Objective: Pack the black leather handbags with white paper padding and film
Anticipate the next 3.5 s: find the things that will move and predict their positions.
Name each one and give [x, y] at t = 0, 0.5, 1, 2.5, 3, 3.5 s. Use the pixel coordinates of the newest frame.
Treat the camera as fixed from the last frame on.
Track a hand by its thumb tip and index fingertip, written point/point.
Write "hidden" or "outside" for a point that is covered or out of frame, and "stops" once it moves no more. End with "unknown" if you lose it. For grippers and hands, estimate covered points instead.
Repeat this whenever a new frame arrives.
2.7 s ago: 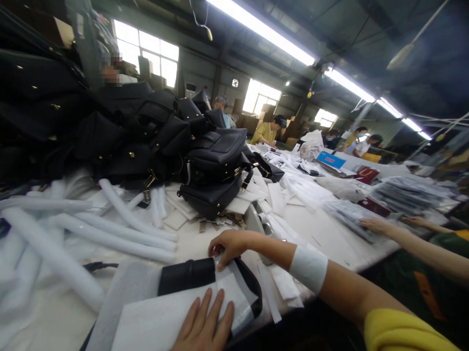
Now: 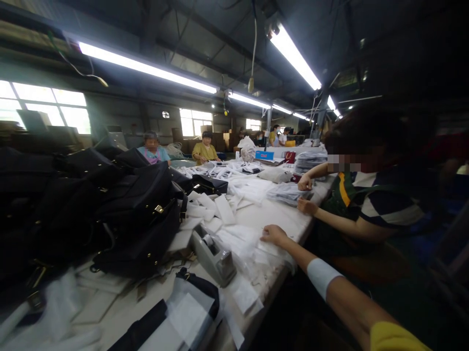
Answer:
translucent white paper strip: [267, 249] [274, 240] outside outside outside outside
right hand: [261, 235]/[262, 232] [263, 221]/[263, 220] outside [70, 347]/outside outside outside

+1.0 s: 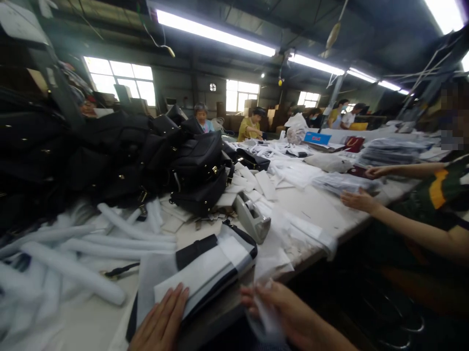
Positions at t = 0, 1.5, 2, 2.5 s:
translucent white paper strip: [265, 317] [181, 241] [177, 296] [176, 311]
right hand: [259, 280]/[254, 285] [172, 235]/[166, 240] [196, 273]/[201, 262] outside

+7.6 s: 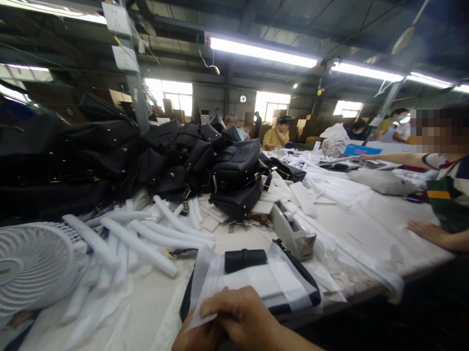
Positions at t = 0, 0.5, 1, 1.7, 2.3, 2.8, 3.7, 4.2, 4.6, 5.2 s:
translucent white paper strip: [208, 294] [219, 311] [223, 293] [224, 337] [222, 301] [220, 294] [222, 295] [222, 293] [223, 304] outside
left hand: [222, 331]/[231, 311] [219, 327]/[227, 305] [215, 327]/[231, 309] [206, 338]/[218, 305] [205, 333]/[218, 315] [202, 323]/[217, 298] [203, 320]/[222, 307] [210, 319]/[224, 305] [204, 339]/[222, 319] [204, 339]/[222, 321]
right hand: [217, 318]/[195, 319] [234, 337]/[216, 341] [234, 313]/[224, 307] outside [231, 340]/[225, 318] [228, 311]/[222, 303] [233, 312]/[227, 306] [233, 315]/[228, 312] outside/[231, 348] outside

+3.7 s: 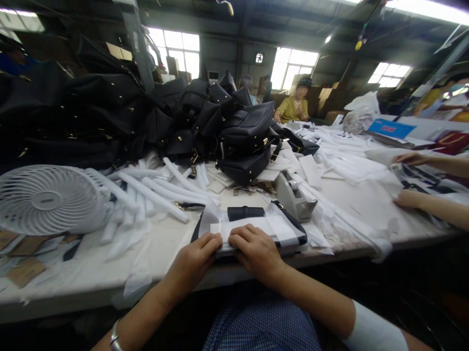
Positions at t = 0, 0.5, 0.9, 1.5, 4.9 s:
translucent white paper strip: [225, 236] [225, 234] [226, 241] [225, 272] hidden
left hand: [209, 251]/[225, 244] [215, 250]/[227, 243] [210, 263]/[224, 251] [210, 263]/[224, 252] unknown
right hand: [234, 249]/[229, 244] [234, 250]/[230, 247] [243, 273]/[231, 268] [229, 292]/[221, 288] [324, 202]/[318, 207]

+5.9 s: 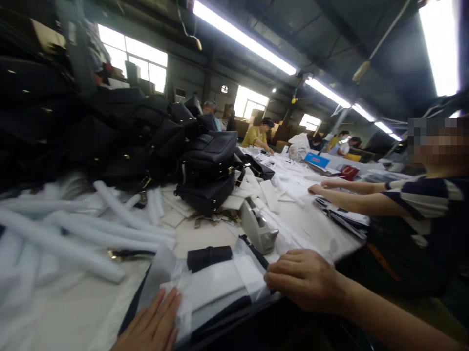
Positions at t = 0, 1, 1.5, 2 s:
black leather handbag with white padding: hidden [205, 292] [207, 287] [210, 282]
translucent white paper strip: hidden [185, 302] [184, 287] [183, 295]
right hand: [274, 284]/[265, 284] [171, 282]/[180, 266] [183, 257]/[189, 246] [173, 287]/[179, 265]

